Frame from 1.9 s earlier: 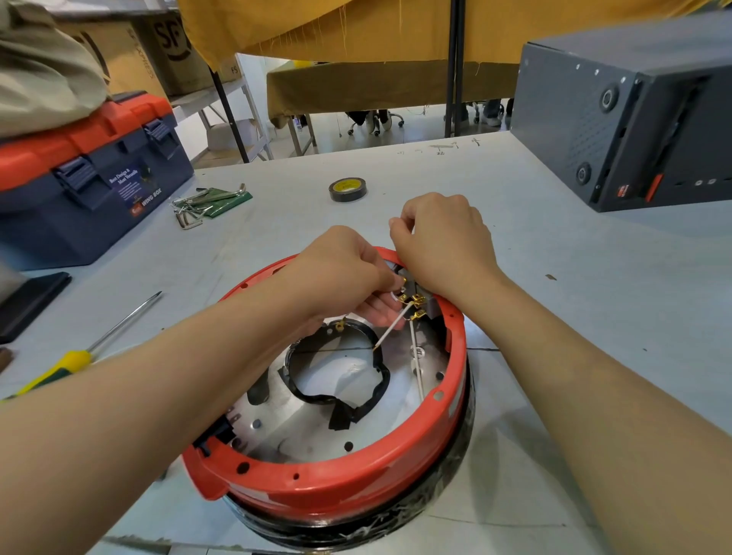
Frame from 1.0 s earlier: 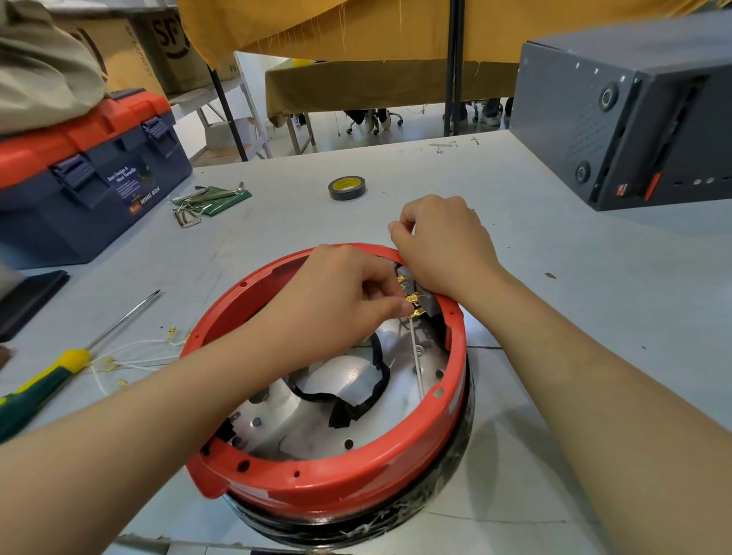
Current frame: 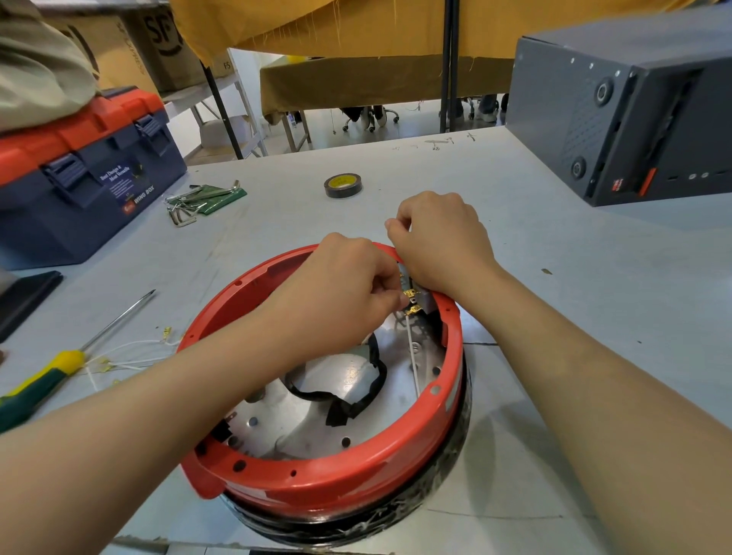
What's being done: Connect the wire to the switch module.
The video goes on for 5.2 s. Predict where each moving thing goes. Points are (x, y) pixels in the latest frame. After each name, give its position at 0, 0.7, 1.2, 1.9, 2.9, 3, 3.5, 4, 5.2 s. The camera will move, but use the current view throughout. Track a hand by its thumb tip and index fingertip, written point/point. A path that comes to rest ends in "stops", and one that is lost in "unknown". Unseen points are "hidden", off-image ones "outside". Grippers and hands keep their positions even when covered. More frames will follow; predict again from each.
round red and black appliance base with switch module: (325, 378) (322, 377) (322, 378) (322, 378) (316, 380) (317, 380) (349, 367) (355, 373) (361, 371)
white wire harness with multiple brass terminals: (130, 355) (130, 355) (130, 355) (130, 355) (130, 355) (130, 355) (130, 355) (125, 364) (90, 323)
short white wire with brass terminals: (407, 301) (406, 301) (406, 302) (401, 315) (389, 319) stops
left hand: (407, 289)/(392, 305) (401, 291)/(389, 311) (406, 288)/(394, 307) (408, 285)/(387, 304) (300, 289)/(303, 267) (284, 304)/(283, 272) (288, 290)/(294, 262) (144, 365)/(152, 355) (120, 314)/(124, 312)
right hand: (396, 206)/(403, 228) (395, 206)/(404, 226) (395, 206)/(403, 227) (394, 214)/(399, 233) (348, 247)/(373, 248) (346, 247)/(363, 238) (379, 233)/(373, 234) (365, 240)/(358, 231) (366, 241)/(359, 236)

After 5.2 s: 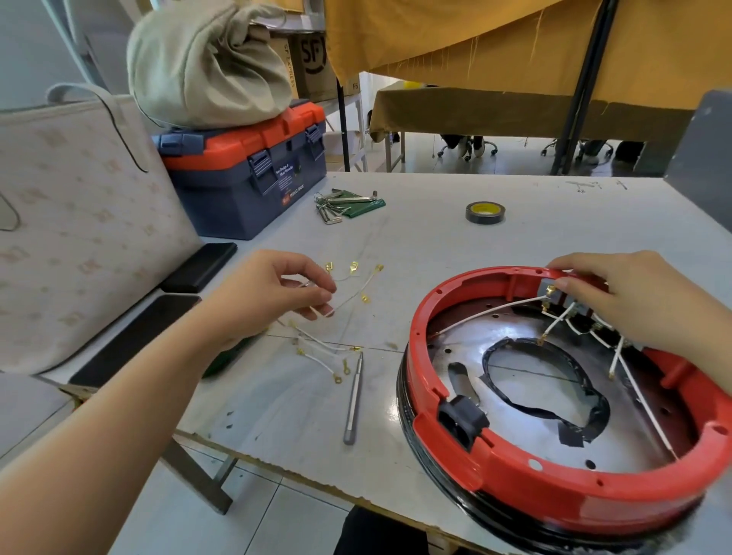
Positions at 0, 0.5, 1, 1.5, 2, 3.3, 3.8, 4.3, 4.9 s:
white wire harness with multiple brass terminals: (334, 298) (433, 276) (544, 303) (538, 320) (549, 331) (535, 358) (546, 372) (573, 382) (599, 398)
left hand: (331, 294)/(335, 293) (403, 258)/(440, 238) (471, 318)/(515, 255) (513, 272)/(512, 284) (510, 281)/(522, 281) (524, 319)/(530, 321) (574, 330)/(586, 287) (583, 322)/(581, 301) (599, 336)/(589, 340)
right hand: (556, 275)/(540, 268) (548, 251)/(534, 247) (558, 243)/(546, 256) (551, 282)/(533, 286) (552, 290)/(550, 271) (568, 332)/(560, 328) (557, 331)/(560, 309) (570, 326)/(583, 296) (641, 257)/(627, 262)

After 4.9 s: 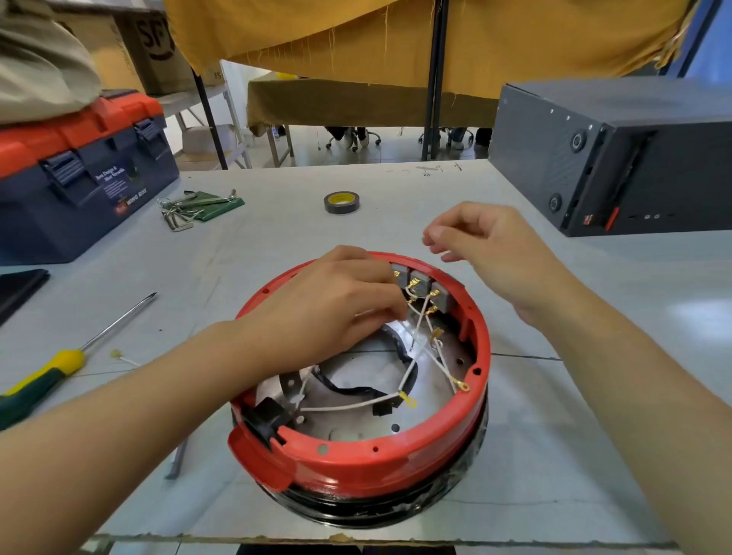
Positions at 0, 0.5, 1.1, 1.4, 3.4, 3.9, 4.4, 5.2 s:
round red and black appliance base with switch module: (360, 379) (361, 377) (363, 376) (362, 374) (370, 372) stops
white wire harness with multiple brass terminals: (395, 366) (378, 376) (389, 357) (390, 357) hidden (392, 330) (400, 317) (398, 325)
left hand: (399, 308)/(396, 313) (408, 311)/(399, 313) (419, 302)/(402, 314) (413, 302)/(402, 315) unknown
right hand: (431, 231)/(423, 237) (403, 259)/(400, 253) (420, 246)/(403, 255) (420, 247)/(402, 256) (422, 245)/(407, 260) (423, 245)/(408, 261) (424, 246)/(423, 268) (423, 246)/(408, 258)

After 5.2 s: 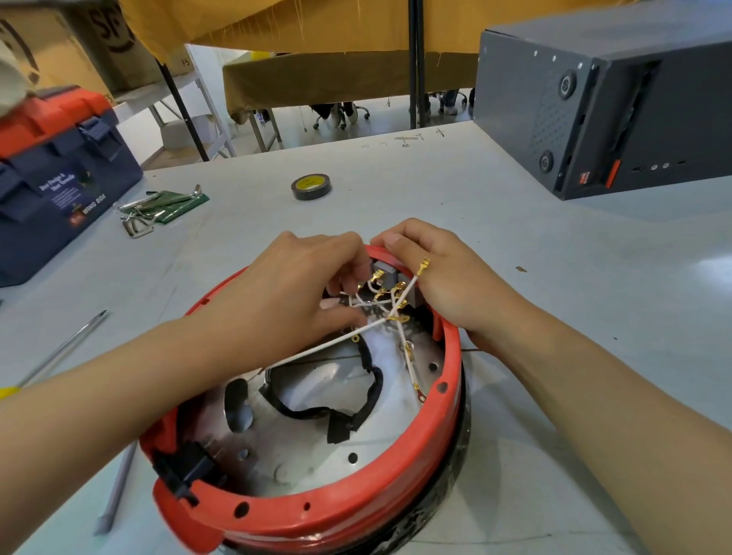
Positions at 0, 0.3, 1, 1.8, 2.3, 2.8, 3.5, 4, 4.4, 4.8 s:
white wire harness with multiple brass terminals: (355, 331) (343, 330) (371, 334) (369, 358) (394, 374) (388, 361) (361, 389) (338, 380) (338, 380) (356, 389)
left hand: (374, 312)/(363, 281) (353, 328)/(349, 316) (363, 325)/(346, 300) (359, 320)/(330, 281) (371, 332)/(337, 293) (367, 329)/(342, 296) (349, 297)/(365, 288) (348, 301)/(362, 299) (348, 300)/(357, 285) (315, 323)/(326, 320)
right hand: (383, 232)/(367, 248) (385, 232)/(366, 246) (375, 245)/(354, 242) (343, 296)/(339, 293) (344, 282)/(344, 284) (346, 269)/(341, 279) (320, 271)/(325, 271) (327, 261)/(321, 266) (358, 232)/(345, 229) (374, 223)/(355, 235)

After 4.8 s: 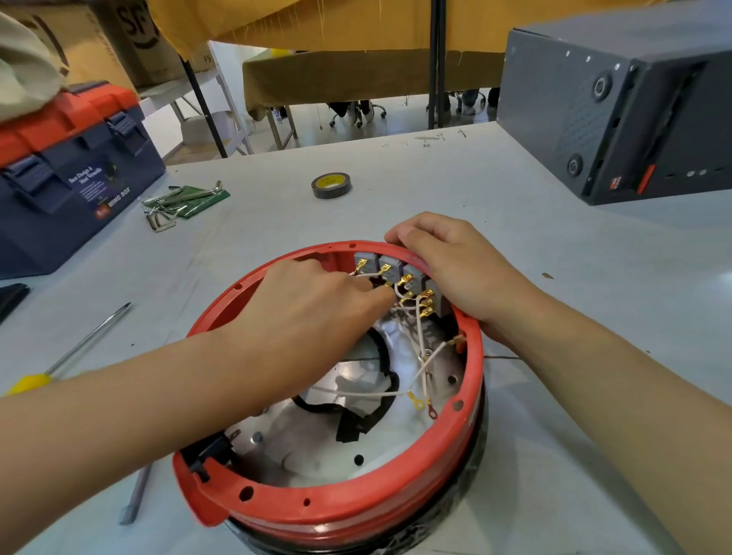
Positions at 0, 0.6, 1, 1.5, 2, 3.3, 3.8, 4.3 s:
white wire harness with multiple brass terminals: (377, 392) (371, 401) (365, 405) (333, 396) (324, 364) (317, 388) (357, 425) (360, 432)
left hand: (338, 323)/(349, 321) (353, 310)/(385, 300) (376, 298)/(388, 295) (360, 301)/(373, 315) (394, 291)/(380, 302) (380, 303)/(370, 307) (395, 326)/(373, 322) (400, 318)/(377, 321)

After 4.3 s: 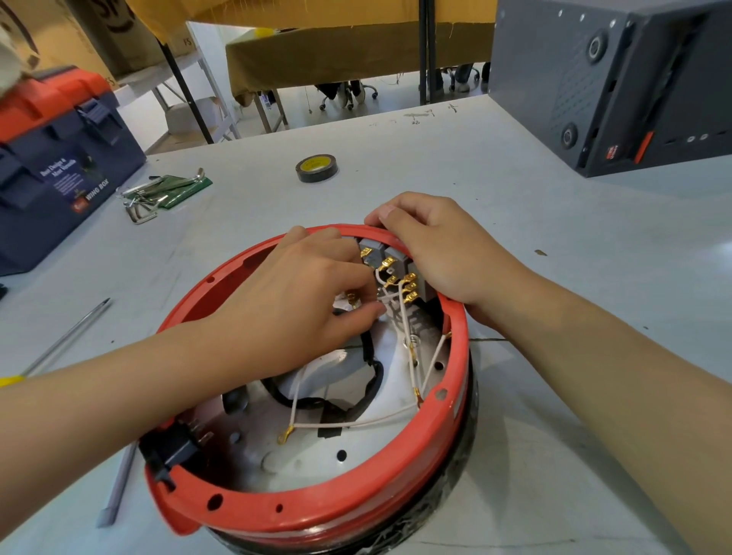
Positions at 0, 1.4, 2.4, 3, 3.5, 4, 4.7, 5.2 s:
white wire harness with multiple brass terminals: (345, 422) (340, 393) (339, 381) (338, 380) (336, 377) (335, 377) (334, 373) (323, 369)
left hand: (384, 302)/(361, 307) (383, 287)/(384, 283) (372, 290)/(377, 269) (376, 281)/(390, 279) (379, 288)/(363, 246) (374, 282)/(364, 247) (367, 274)/(372, 246) (372, 279)/(369, 249)

